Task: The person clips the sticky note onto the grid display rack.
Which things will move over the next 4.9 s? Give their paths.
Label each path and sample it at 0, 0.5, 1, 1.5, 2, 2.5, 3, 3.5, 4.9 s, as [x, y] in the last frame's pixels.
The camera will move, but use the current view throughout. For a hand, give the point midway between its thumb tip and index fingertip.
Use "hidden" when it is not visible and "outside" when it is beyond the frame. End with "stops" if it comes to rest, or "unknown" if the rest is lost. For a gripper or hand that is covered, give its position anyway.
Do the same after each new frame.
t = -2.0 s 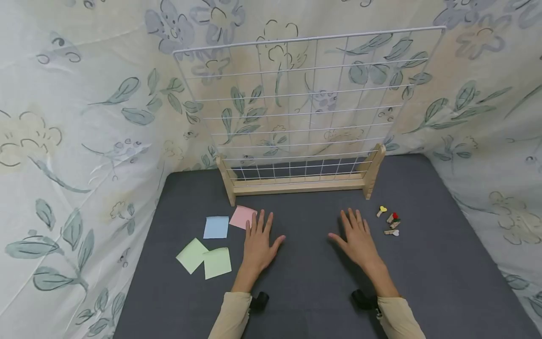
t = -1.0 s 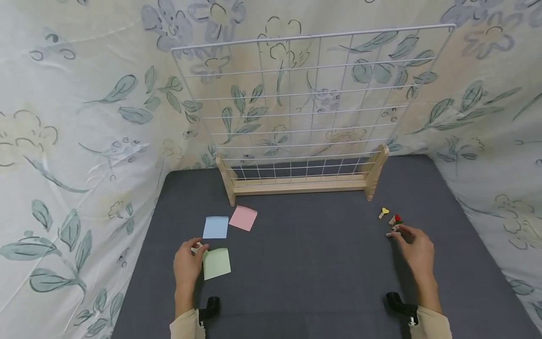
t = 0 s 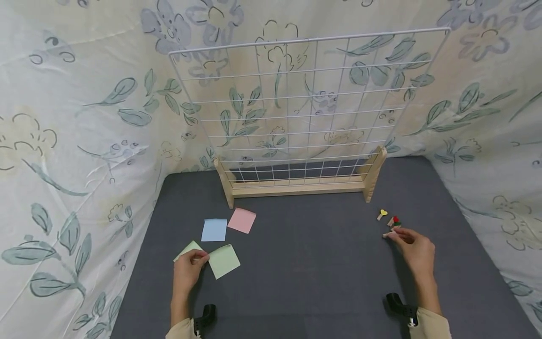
green sticky note: [224, 261] [227, 250] [229, 235] [230, 218] [234, 204] [235, 183] [230, 148] [223, 120] [216, 74]
wooden clip with white heart: [390, 234] [378, 229] [365, 218] [344, 204] [323, 187] [310, 163] [286, 133] [258, 95] [212, 41]
left hand: [208, 258] [213, 247] [215, 232] [218, 210] [223, 192] [223, 170] [217, 134] [207, 105] [196, 55]
right hand: [396, 233] [383, 226] [367, 216] [344, 202] [323, 185] [311, 162] [286, 130] [257, 89] [207, 31]

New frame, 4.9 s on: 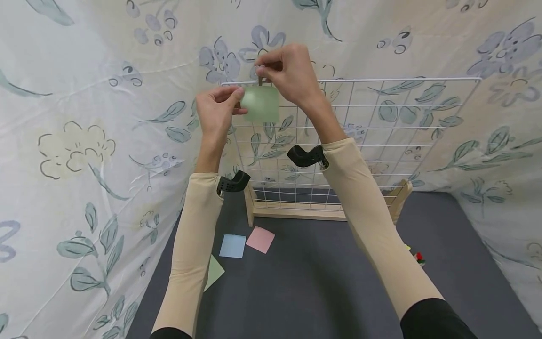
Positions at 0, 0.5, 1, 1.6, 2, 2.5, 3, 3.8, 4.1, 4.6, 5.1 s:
left hand: [245, 87] [245, 87] [245, 85] [246, 98] [247, 113] [247, 140] [248, 167] [248, 195] [248, 203] [253, 216] [257, 226]
right hand: [258, 68] [256, 71] [254, 71] [285, 97] [295, 112] [300, 128] [307, 145] [322, 170] [323, 181] [325, 198] [339, 214]

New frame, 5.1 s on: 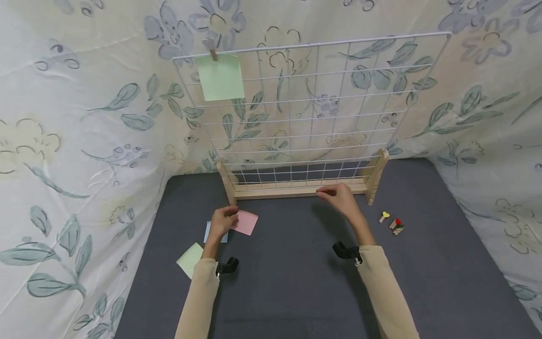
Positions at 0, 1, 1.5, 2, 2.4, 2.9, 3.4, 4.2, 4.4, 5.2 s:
pink sticky note: [246, 222] [248, 225] [250, 227] [256, 224] [257, 222] [257, 217] [259, 209] [261, 197] [262, 194] [251, 174]
blue sticky note: [216, 233] [213, 228] [222, 215] [217, 222] stops
wooden clip with green heart: [398, 229] [401, 229] [401, 229] [399, 227] [392, 223] [380, 215] [362, 204] [342, 186] [338, 180] [324, 169]
left hand: [239, 213] [240, 217] [242, 218] [245, 218] [246, 216] [247, 208] [248, 200] [251, 188] [251, 184] [240, 163]
right hand: [319, 193] [407, 222] [406, 228] [406, 227] [398, 222] [383, 209] [364, 201] [345, 181] [341, 175] [329, 162]

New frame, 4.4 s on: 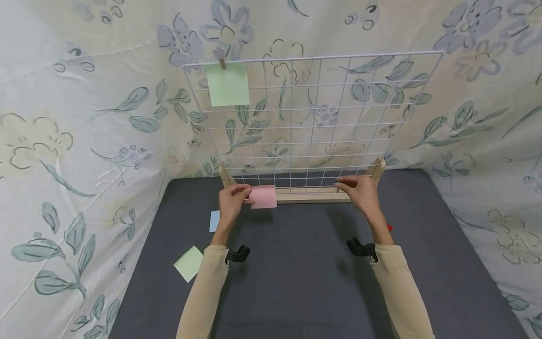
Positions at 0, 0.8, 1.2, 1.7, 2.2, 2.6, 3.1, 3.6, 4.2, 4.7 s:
pink sticky note: [263, 197] [255, 176] [254, 169] [256, 163] [260, 157] [265, 150] [271, 141] [277, 127] [281, 100] [280, 86]
wooden clip with green heart: [338, 185] [327, 171] [329, 160] [324, 150] [320, 139] [316, 129] [307, 113] [306, 97] [300, 62] [285, 50]
left hand: [252, 188] [243, 167] [241, 160] [243, 153] [247, 146] [251, 139] [256, 129] [261, 113] [264, 81] [260, 66]
right hand: [340, 181] [328, 168] [331, 157] [326, 147] [321, 136] [317, 125] [308, 106] [307, 89] [301, 51] [284, 36]

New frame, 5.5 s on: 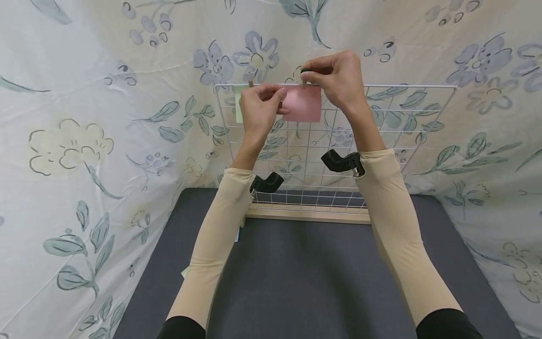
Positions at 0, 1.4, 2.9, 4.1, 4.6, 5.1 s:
blue sticky note: [237, 234] [237, 234] [237, 234] [237, 234] [243, 224] [245, 232]
left hand: [288, 87] [281, 107] [247, 179] [236, 219] [240, 219] [239, 227]
right hand: [305, 70] [323, 104] [351, 166] [383, 221] [401, 241] [400, 248]

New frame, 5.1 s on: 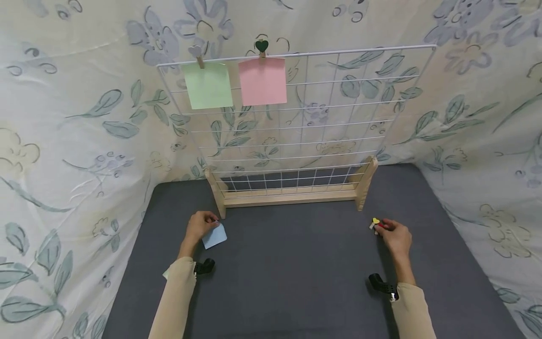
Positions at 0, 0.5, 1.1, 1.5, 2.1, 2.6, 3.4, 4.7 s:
blue sticky note: [214, 235] [223, 235] [232, 230] [237, 222] [242, 216] [251, 204] [265, 193] [289, 177]
wooden clip with red heart: [382, 227] [381, 226] [377, 217] [369, 207] [362, 202] [358, 191] [351, 168] [342, 147]
left hand: [218, 222] [215, 225] [222, 218] [226, 210] [232, 205] [240, 196] [251, 180] [276, 159]
right hand: [384, 225] [382, 225] [379, 213] [370, 204] [362, 198] [358, 186] [352, 165] [343, 142]

